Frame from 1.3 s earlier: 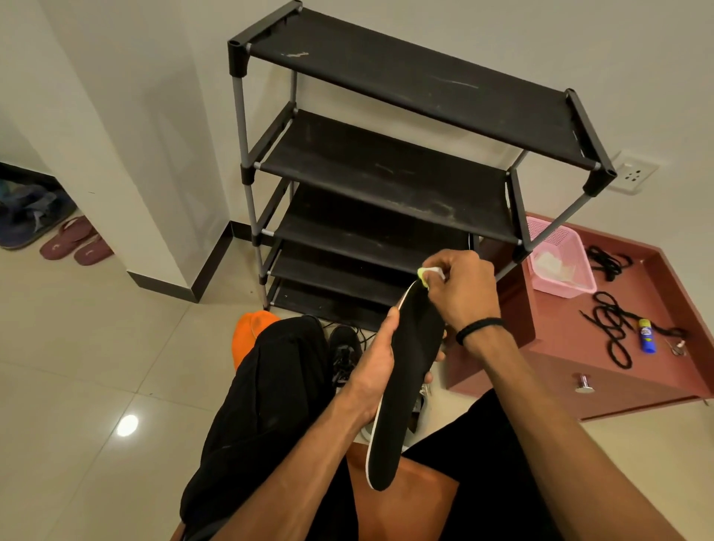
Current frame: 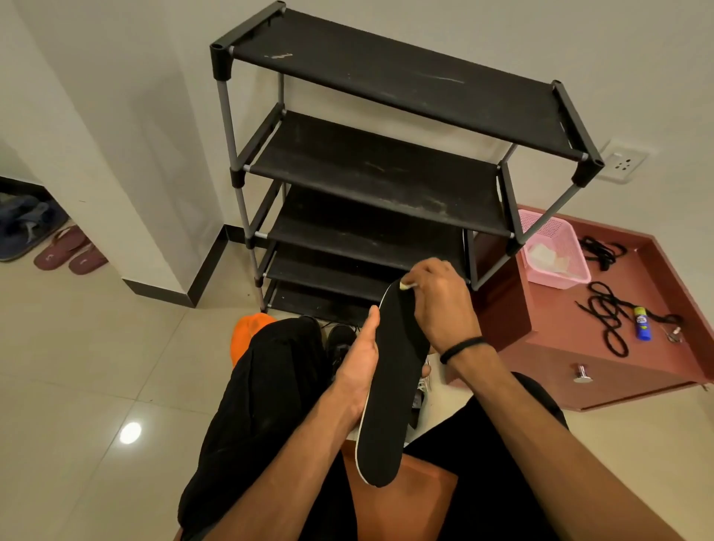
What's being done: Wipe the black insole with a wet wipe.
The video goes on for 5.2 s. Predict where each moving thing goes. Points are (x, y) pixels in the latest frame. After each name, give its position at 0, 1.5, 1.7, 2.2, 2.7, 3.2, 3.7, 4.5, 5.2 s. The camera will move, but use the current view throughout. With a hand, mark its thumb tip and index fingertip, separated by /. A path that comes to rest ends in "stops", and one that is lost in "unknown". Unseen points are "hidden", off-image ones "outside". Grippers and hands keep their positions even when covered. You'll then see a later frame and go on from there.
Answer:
black insole with white edge: (392, 382) (368, 362) (370, 357) (352, 350) (377, 359) (377, 359) (356, 347) (388, 357) (438, 282)
white-yellow wet wipe: (407, 286) (361, 292) (359, 340) (353, 445) (415, 322) (390, 348) (372, 426) (420, 406) (448, 320)
left hand: (378, 308)/(423, 326) (345, 297)/(386, 304) (342, 299)/(384, 311) (313, 297)/(362, 302) (352, 290)/(402, 305) (351, 293)/(396, 311) (321, 297)/(347, 298) (357, 292)/(402, 310) (424, 294)/(425, 283)
right hand: (423, 292)/(407, 287) (372, 298)/(358, 288) (366, 346)/(347, 334) (369, 452)/(344, 443) (420, 328)/(409, 314) (403, 361)/(388, 346) (373, 433)/(373, 417) (417, 420)/(405, 406) (449, 326)/(446, 318)

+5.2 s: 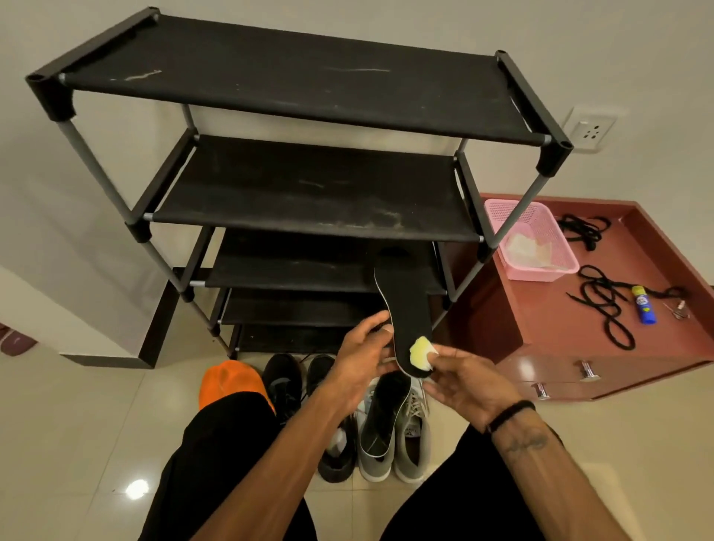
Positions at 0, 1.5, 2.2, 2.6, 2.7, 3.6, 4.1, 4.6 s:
black insole with white edge: (405, 309) (420, 263) stops
black insole with line pattern: (384, 413) (385, 408) (393, 372) (410, 404) (397, 415) (341, 476) (339, 477) (339, 488)
white-yellow wet wipe: (423, 354) (399, 325) (414, 350) (423, 378) (408, 387) (291, 335) (281, 393) (312, 368)
left hand: (390, 329)/(389, 313) (376, 431)/(358, 436) (396, 397)/(387, 393) (411, 439)/(391, 427) (341, 384)/(365, 389) (276, 348)/(331, 339) (276, 348)/(319, 330) (298, 353)/(347, 340)
right hand: (425, 362)/(421, 351) (403, 327)/(406, 326) (404, 353)/(414, 348) (416, 383)/(410, 377) (404, 396)/(395, 387) (302, 342)/(294, 339) (295, 389)/(270, 385) (330, 380)/(316, 367)

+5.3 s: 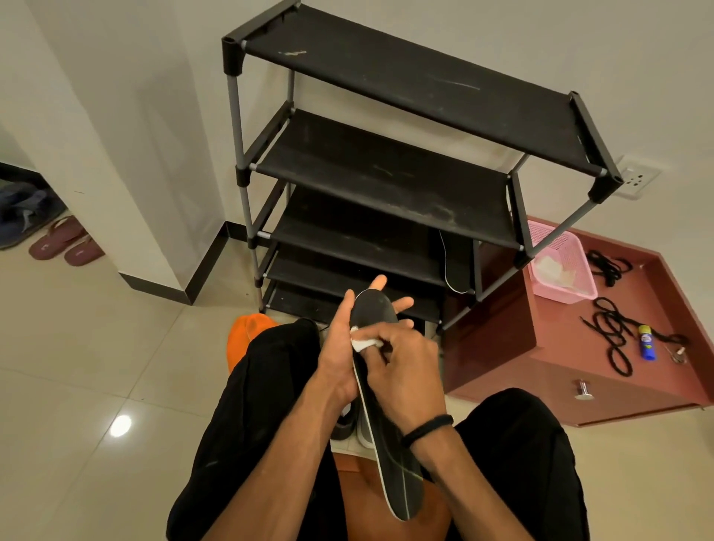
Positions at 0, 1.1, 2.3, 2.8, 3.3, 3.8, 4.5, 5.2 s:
black insole with line pattern: (380, 405) (389, 386) (387, 387) (384, 395) (391, 399) (405, 422) (390, 403) (377, 387)
white-yellow wet wipe: (364, 341) (386, 319) (397, 321) (389, 303) (391, 350) (410, 348) (388, 353) (368, 333)
left hand: (349, 295)/(378, 286) (357, 295)/(406, 310) (359, 296)/(412, 310) (363, 305)/(402, 316) (361, 293)/(413, 322) (366, 328)/(410, 352) (362, 320)/(413, 343) (364, 311)/(405, 330)
right hand: (369, 345)/(352, 332) (398, 337)/(386, 321) (416, 339)/(399, 320) (398, 308)/(381, 295) (395, 356)/(383, 342) (426, 346)/(411, 338) (401, 356)/(384, 345) (389, 341)/(369, 331)

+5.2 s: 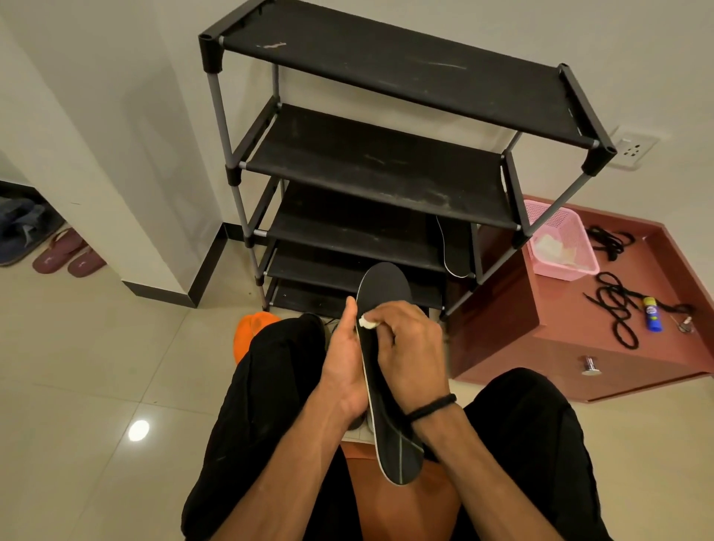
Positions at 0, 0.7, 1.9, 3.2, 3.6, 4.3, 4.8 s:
black insole with line pattern: (379, 376) (393, 362) (398, 367) (386, 383) (391, 377) (402, 362) (387, 332)
white-yellow wet wipe: (367, 322) (400, 308) (404, 314) (372, 316) (400, 362) (415, 354) (396, 342)
left hand: (361, 301)/(405, 318) (359, 303)/(402, 309) (366, 304)/(409, 315) (363, 305)/(407, 319) (366, 299)/(421, 324) (405, 322)/(422, 340) (364, 307)/(416, 322)
right hand: (388, 329)/(368, 321) (418, 317)/(404, 307) (422, 326)/(409, 313) (382, 325)/(368, 314) (405, 364)/(397, 353) (409, 355)/(412, 350) (408, 360)/(394, 346)

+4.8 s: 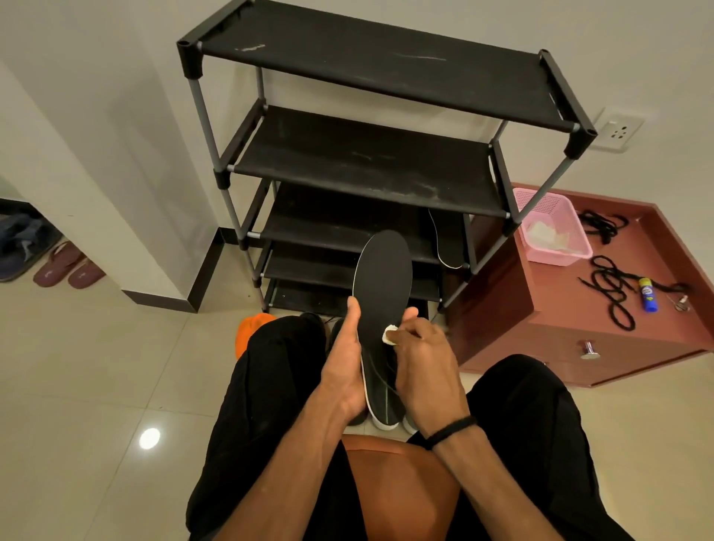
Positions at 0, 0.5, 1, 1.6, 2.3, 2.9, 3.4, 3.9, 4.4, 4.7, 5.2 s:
black insole with line pattern: (379, 326) (382, 322) (372, 322) (361, 309) (353, 307) (374, 308) (378, 315) (359, 308) (368, 271) (365, 280) (363, 285)
white-yellow wet wipe: (389, 335) (376, 353) (364, 386) (349, 362) (352, 375) (386, 344) (386, 312) (394, 383) (391, 351) (364, 337) (400, 349)
left hand: (355, 302)/(407, 314) (355, 301)/(411, 313) (344, 301)/(394, 306) (334, 296)/(385, 301) (324, 294)/(374, 290) (347, 299)/(403, 303) (350, 302)/(399, 304) (334, 294)/(377, 296) (348, 296)/(392, 303) (351, 299)/(399, 311) (350, 302)/(396, 300)
right hand: (401, 352)/(387, 339) (391, 358)/(374, 353) (384, 395)/(364, 386) (368, 371)/(345, 365) (371, 393)/(354, 378) (400, 353)/(389, 342) (402, 321)/(389, 308) (397, 380)/(389, 367) (392, 356)/(384, 340) (366, 338)/(354, 328) (417, 364)/(400, 346)

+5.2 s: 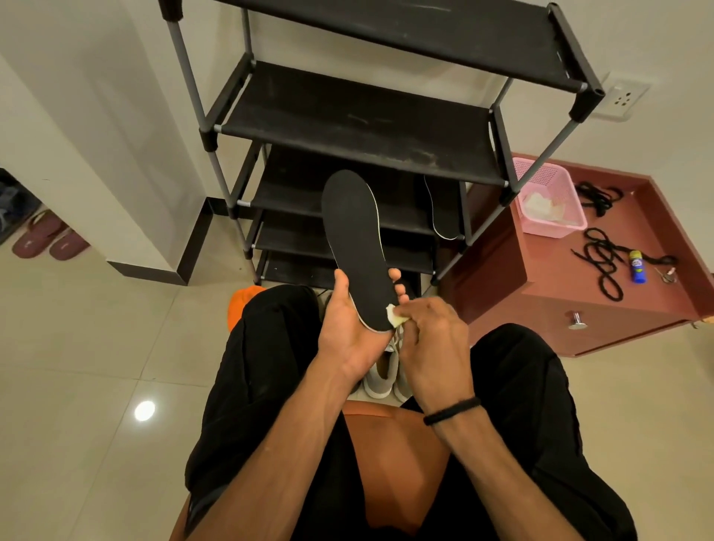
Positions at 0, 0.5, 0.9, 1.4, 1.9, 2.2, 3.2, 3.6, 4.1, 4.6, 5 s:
black insole with line pattern: (359, 251) (372, 253) (387, 247) (377, 248) (386, 249) (372, 257) (380, 252) (365, 259) (397, 279) (402, 271) (401, 299)
white-yellow wet wipe: (396, 316) (368, 295) (402, 294) (373, 303) (377, 259) (361, 330) (394, 288) (383, 323) (399, 242) (379, 315) (396, 243)
left hand: (346, 269)/(393, 267) (357, 276)/(402, 287) (360, 265)/(405, 272) (356, 271)/(395, 276) (361, 277)/(399, 277) (350, 269)/(394, 279) (354, 275)/(398, 280) (346, 275)/(392, 284) (374, 283)/(412, 287) (373, 287)/(414, 303) (385, 288)/(425, 302)
right hand: (413, 330)/(396, 312) (372, 295)/(373, 282) (410, 296)/(408, 282) (380, 317)/(379, 302) (390, 268)/(378, 258) (373, 337)/(360, 330) (407, 300)/(402, 291) (393, 334)/(382, 323) (414, 249)/(402, 240) (394, 328)/(381, 321) (411, 250)/(398, 243)

